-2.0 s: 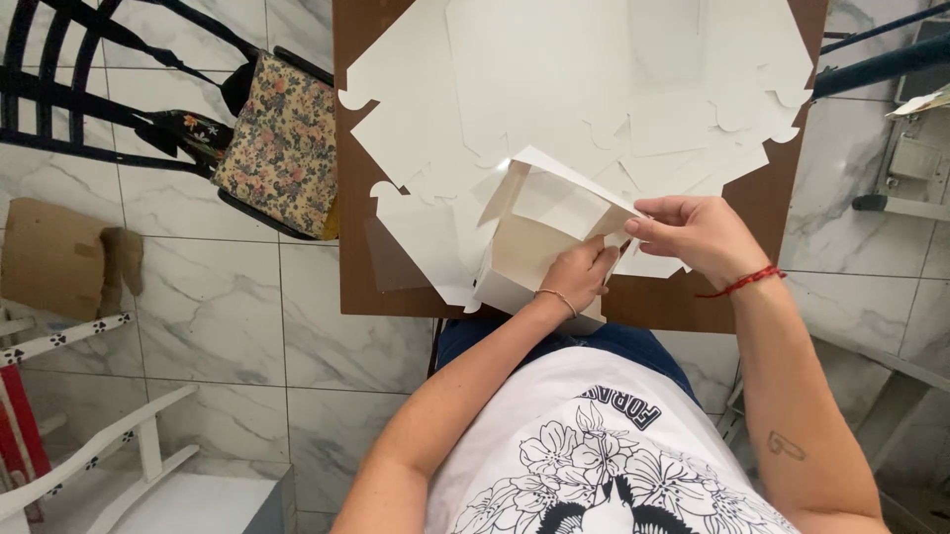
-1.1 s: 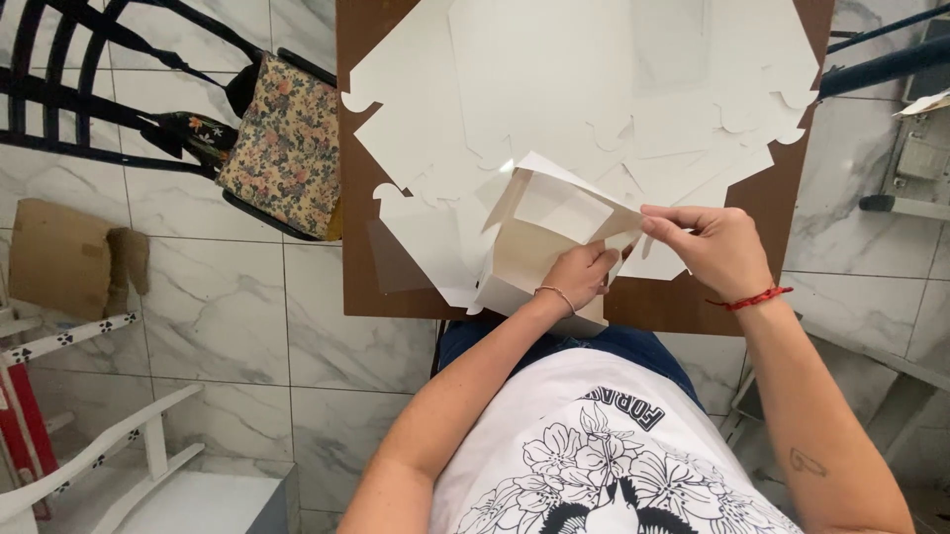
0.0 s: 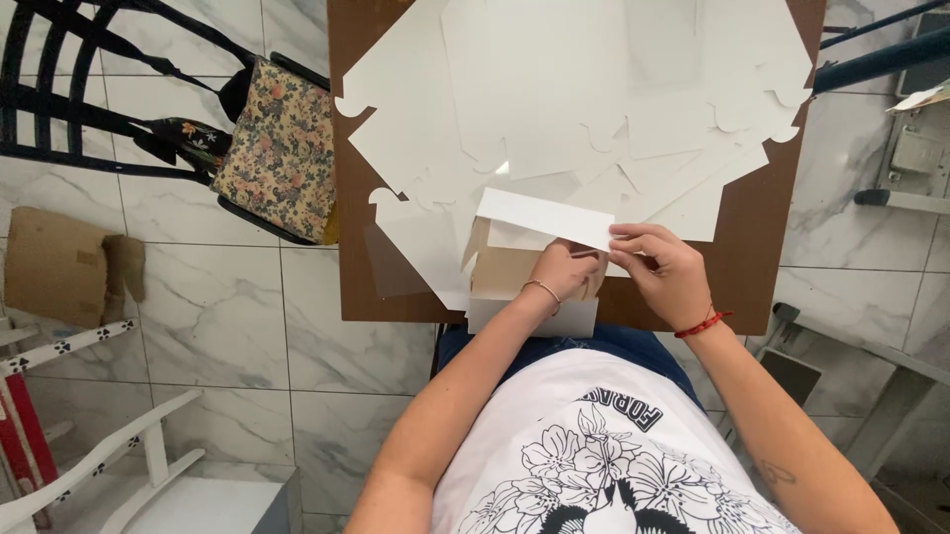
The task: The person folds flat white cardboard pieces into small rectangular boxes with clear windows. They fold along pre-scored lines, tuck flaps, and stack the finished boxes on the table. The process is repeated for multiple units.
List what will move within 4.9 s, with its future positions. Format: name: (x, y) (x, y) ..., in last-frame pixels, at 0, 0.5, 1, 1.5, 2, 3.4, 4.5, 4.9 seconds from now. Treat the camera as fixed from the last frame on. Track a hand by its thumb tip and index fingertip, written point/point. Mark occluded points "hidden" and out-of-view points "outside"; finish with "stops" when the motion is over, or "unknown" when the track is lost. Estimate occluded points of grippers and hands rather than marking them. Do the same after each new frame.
white cardboard box with window: (537, 260) (538, 262) (531, 265) (529, 265) (522, 265) (523, 264) (535, 259) (543, 236)
left hand: (603, 264)/(601, 249) (607, 261)/(597, 246) (594, 284)/(586, 287) (591, 274)/(582, 277) (587, 265)/(577, 266) (577, 260)/(569, 233) (497, 215)/(483, 188) (456, 228)/(462, 154)
right hand: (610, 252)/(610, 250) (613, 245)/(608, 230) (604, 257)/(601, 242) (599, 241)/(598, 231) (600, 227)/(594, 210) (595, 229)/(598, 222) (587, 257)/(597, 207) (617, 251)/(624, 184)

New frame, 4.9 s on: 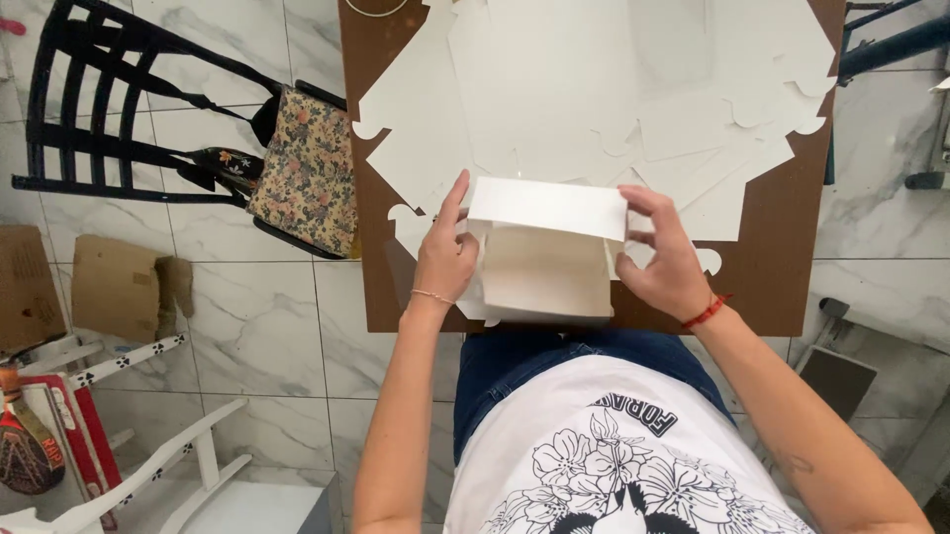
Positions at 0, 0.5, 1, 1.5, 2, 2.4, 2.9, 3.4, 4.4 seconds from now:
white cardboard box with window: (546, 249) (549, 243) (550, 237) (549, 228) (555, 227) (545, 225) (641, 173) (616, 204) (595, 255)
left hand: (462, 245)/(464, 175) (483, 268)/(493, 260) (487, 278)/(502, 265) (532, 271)/(539, 242) (598, 238)/(574, 178) (439, 227)/(424, 208) (479, 210)/(465, 187) (620, 262)/(632, 212) (548, 197)/(534, 155)
right hand: (622, 260)/(623, 194) (609, 277)/(583, 271) (607, 283)/(589, 269) (595, 260)/(591, 238) (599, 256)/(624, 212) (597, 250)/(613, 220) (646, 248)/(640, 234) (669, 229)/(671, 214) (656, 274)/(652, 237)

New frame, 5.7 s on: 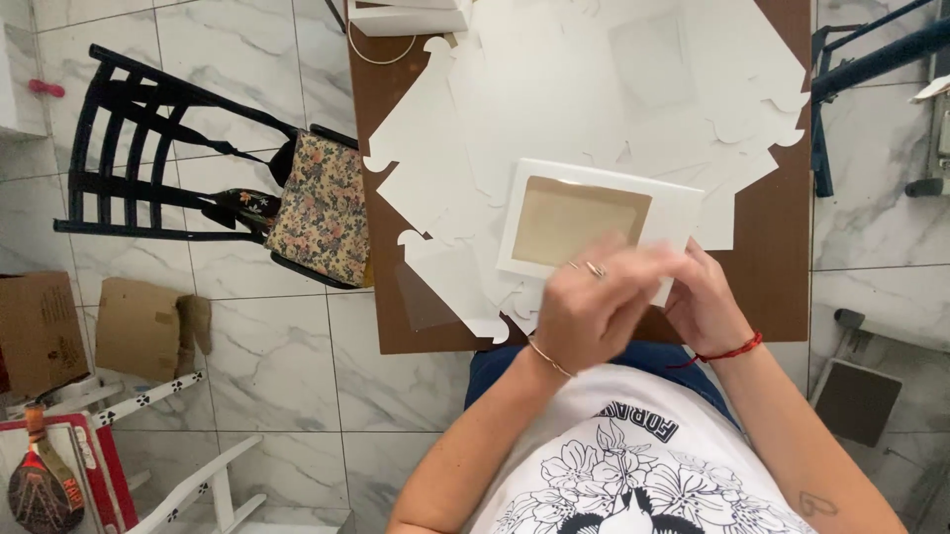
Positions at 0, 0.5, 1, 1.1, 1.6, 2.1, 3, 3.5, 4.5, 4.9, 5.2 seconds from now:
white cardboard box with window: (597, 230) (607, 206) (605, 213) (605, 213) (599, 218) (593, 217) outside outside stops
white die-cut cardboard box blank with window: (585, 86) (585, 86) (585, 86) (585, 86) (585, 86) (585, 86) (585, 86) (585, 86) (593, 118) (638, 178) (610, 171)
left hand: (662, 293)/(681, 271) (635, 274)/(629, 224) (617, 258)/(612, 244) (617, 259)/(615, 238) (606, 253)/(617, 236) (511, 233)/(435, 170) (472, 204)/(468, 183) (485, 208)/(482, 189) (502, 197)/(485, 171) (440, 247)/(446, 236) (395, 213)/(400, 193)
right hand: (667, 253)/(653, 236) (671, 222)/(646, 213) (666, 234)/(656, 206) (662, 234)/(653, 204) (658, 235)/(649, 207) (655, 242)/(643, 216) outside outside (712, 151)/(725, 145) (803, 169)/(859, 146) (805, 225)/(903, 124)

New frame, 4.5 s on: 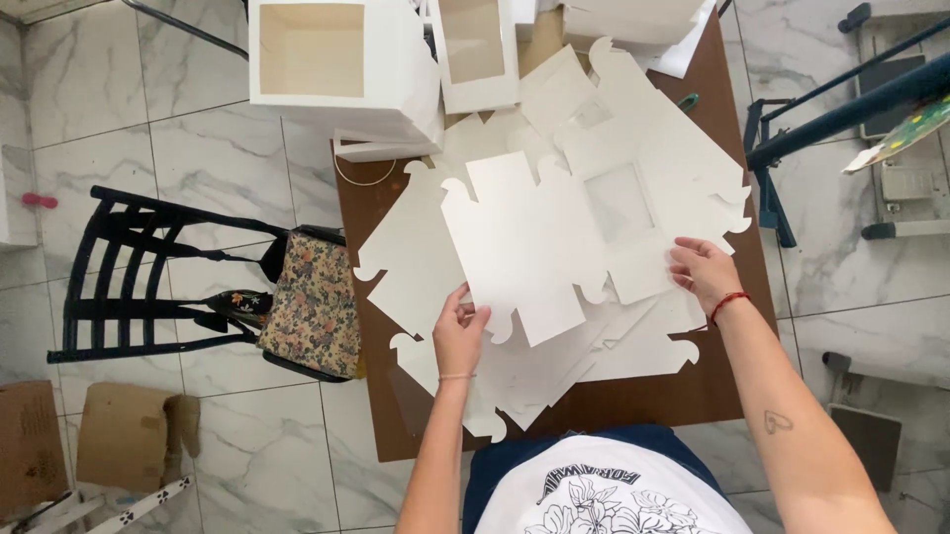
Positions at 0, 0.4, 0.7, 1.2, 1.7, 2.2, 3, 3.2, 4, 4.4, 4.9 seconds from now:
white die-cut cardboard box blank with window: (561, 230) (603, 309) (568, 351) (584, 388) (559, 298) (569, 298) (570, 296) (568, 298) (558, 279) stops
left hand: (485, 312)/(467, 287) (429, 426)/(433, 415) (387, 438)/(390, 410) (347, 453)/(365, 419) (465, 264)/(434, 229) (513, 377)/(489, 350) (511, 391)/(511, 367) (520, 419)/(506, 391) (548, 395)/(552, 373) (547, 389)/(549, 369) (539, 366)/(544, 371)
right hand: (671, 252)/(682, 243) (749, 280)/(794, 252) (756, 347)/(818, 261) (737, 342)/(856, 260) (653, 340)/(653, 324) (649, 357)/(674, 312) (665, 369)/(664, 351) (655, 403)/(667, 382) (621, 392)/(600, 367) (612, 392)/(601, 367) (612, 356)/(611, 357)

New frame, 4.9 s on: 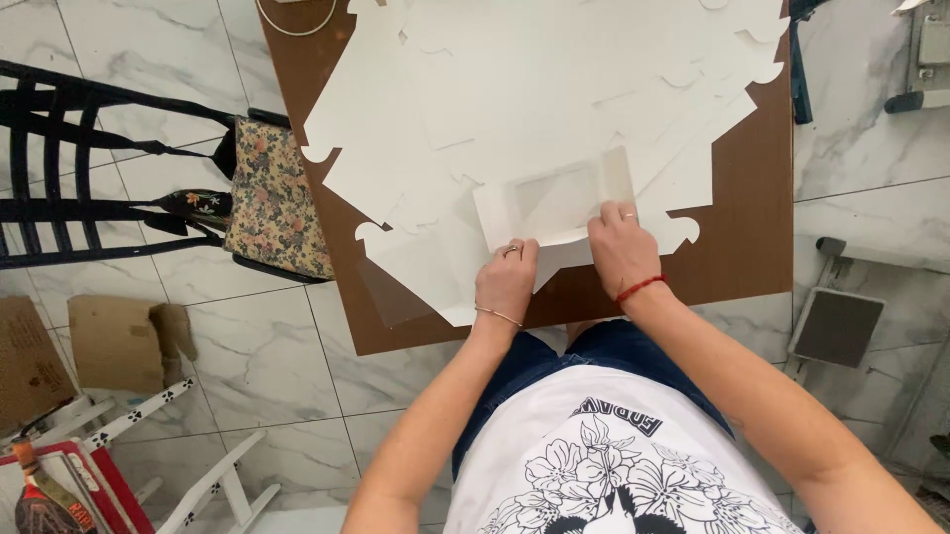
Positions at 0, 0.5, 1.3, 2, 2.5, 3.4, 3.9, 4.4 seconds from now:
white die-cut cardboard box blank with window: (539, 148) (547, 150) (646, 176) (514, 144) (531, 156) (525, 152) (523, 142) (514, 137)
left hand: (521, 251)/(527, 256) (517, 227)/(505, 208) (559, 180)/(515, 120) (463, 218)/(455, 214) (477, 235)/(457, 216) (500, 247)/(489, 215) (485, 287)/(470, 267) (502, 281)/(506, 269)
right hand: (605, 237)/(604, 238) (589, 208)/(604, 185) (725, 231)/(701, 211) (632, 198)/(641, 195) (622, 218)/(657, 186) (615, 224)/(612, 201) (621, 251)/(630, 238) (593, 278)/(565, 257)

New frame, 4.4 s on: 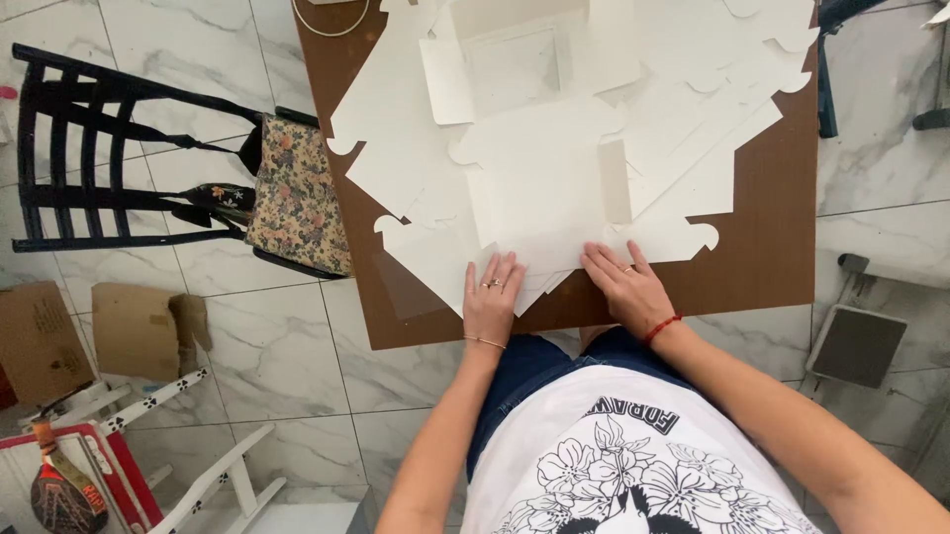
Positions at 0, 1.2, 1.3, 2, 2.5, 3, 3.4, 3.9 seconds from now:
white die-cut cardboard box blank with window: (534, 136) (525, 118) (524, 112) (525, 106) (525, 97) (523, 93) (533, 109) (526, 121)
left hand: (517, 279)/(521, 267) (491, 204)/(462, 154) (494, 201)/(449, 138) (471, 159)/(442, 142) (506, 155)/(492, 117) (489, 154)/(480, 122) (641, 182)/(650, 173) (597, 192)/(570, 151)
right hand: (608, 279)/(580, 256) (585, 195)/(592, 135) (576, 180)/(606, 114) (604, 117)/(626, 84) (575, 140)/(583, 89) (638, 105)/(629, 83) (605, 229)/(614, 242) (618, 248)/(614, 217)

